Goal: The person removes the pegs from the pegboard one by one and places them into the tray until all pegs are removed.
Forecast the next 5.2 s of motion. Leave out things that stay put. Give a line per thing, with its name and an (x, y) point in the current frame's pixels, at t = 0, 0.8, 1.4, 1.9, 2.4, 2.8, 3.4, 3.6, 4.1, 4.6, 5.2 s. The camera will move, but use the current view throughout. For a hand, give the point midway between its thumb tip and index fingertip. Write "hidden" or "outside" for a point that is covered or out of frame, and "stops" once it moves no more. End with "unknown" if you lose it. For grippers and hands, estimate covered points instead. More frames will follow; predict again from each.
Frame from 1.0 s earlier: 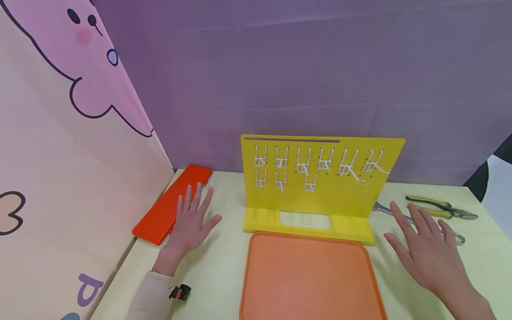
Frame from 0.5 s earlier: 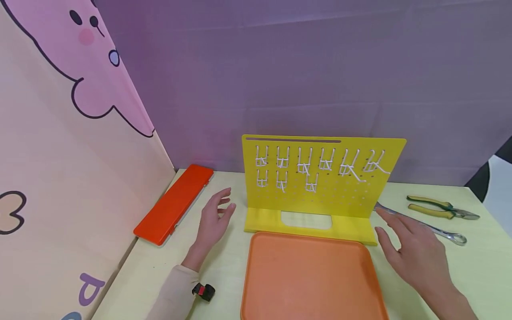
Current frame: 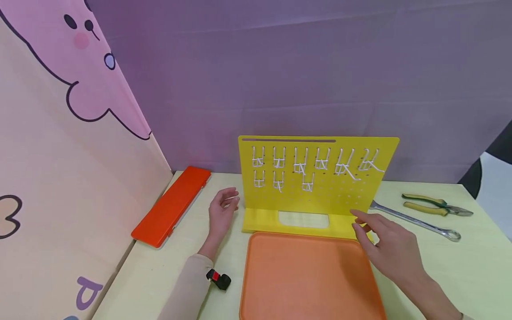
right hand: (360, 218) (326, 211) (299, 203) (299, 198) (282, 194) (273, 179) (270, 164) (270, 162) (267, 162) (266, 163) (265, 167)

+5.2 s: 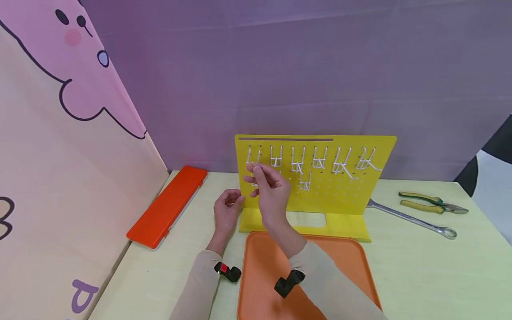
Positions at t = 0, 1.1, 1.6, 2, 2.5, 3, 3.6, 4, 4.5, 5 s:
white wire peg hook: (254, 161) (251, 194) (259, 213) (259, 229) (258, 243) (256, 247) stops
right hand: (262, 166) (265, 196) (272, 209) (270, 219) (267, 227) (265, 231) stops

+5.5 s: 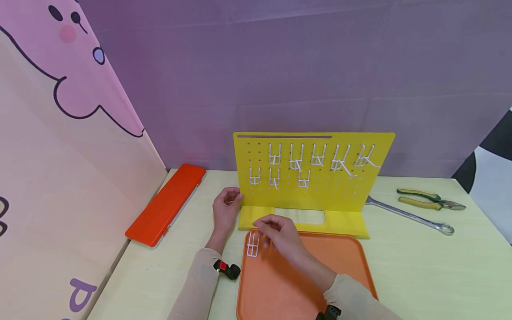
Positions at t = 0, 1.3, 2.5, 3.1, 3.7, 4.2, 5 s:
white wire peg hook: (275, 156) (275, 156) (275, 156) (274, 155) (274, 155) (273, 158) (267, 185)
right hand: (265, 223) (286, 177) (278, 163) (278, 163) (278, 163) (278, 166) (278, 187)

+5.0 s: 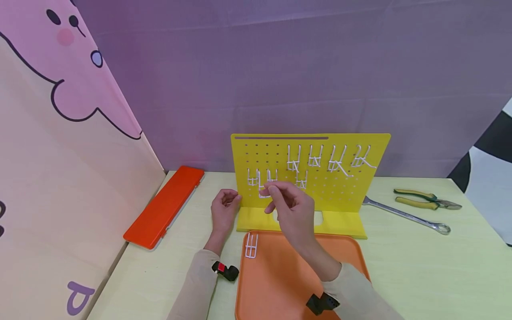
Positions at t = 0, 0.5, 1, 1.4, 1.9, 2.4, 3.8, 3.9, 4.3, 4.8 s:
white wire peg hook: (265, 186) (268, 201) (269, 216) (267, 231) (266, 241) stops
right hand: (275, 188) (279, 200) (279, 211) (275, 222) (273, 229) (271, 234) (273, 230) (273, 228) (279, 216) (294, 195)

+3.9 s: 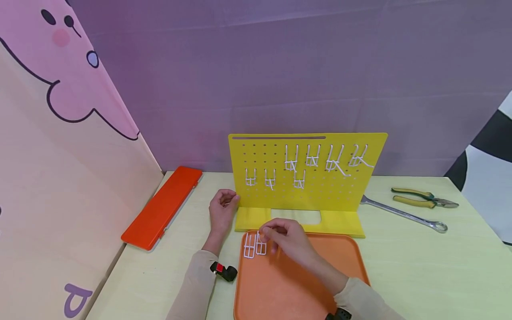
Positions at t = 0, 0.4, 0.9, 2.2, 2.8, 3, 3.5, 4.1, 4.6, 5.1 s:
long white wire peg hook: (291, 160) (291, 160) (291, 160) (291, 160) (291, 160) (291, 160) (291, 160) (290, 163) (287, 171) (283, 194)
right hand: (271, 228) (277, 215) (291, 195) (300, 168) (299, 169) (300, 169) (300, 169) (301, 171) (301, 177) (299, 190)

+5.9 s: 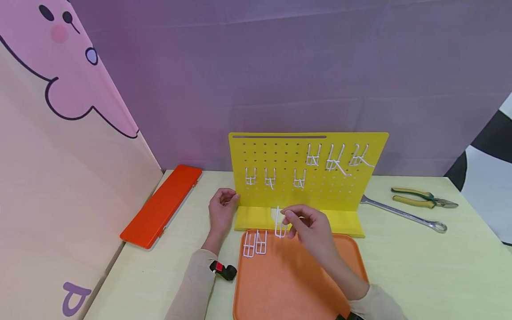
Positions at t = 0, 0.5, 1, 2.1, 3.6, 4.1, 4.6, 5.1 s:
long white wire peg hook: (281, 224) (277, 239) (274, 244) (271, 248) stops
right hand: (292, 212) (285, 224) (282, 229) (280, 233) (289, 216) (308, 193) (325, 178) (323, 168)

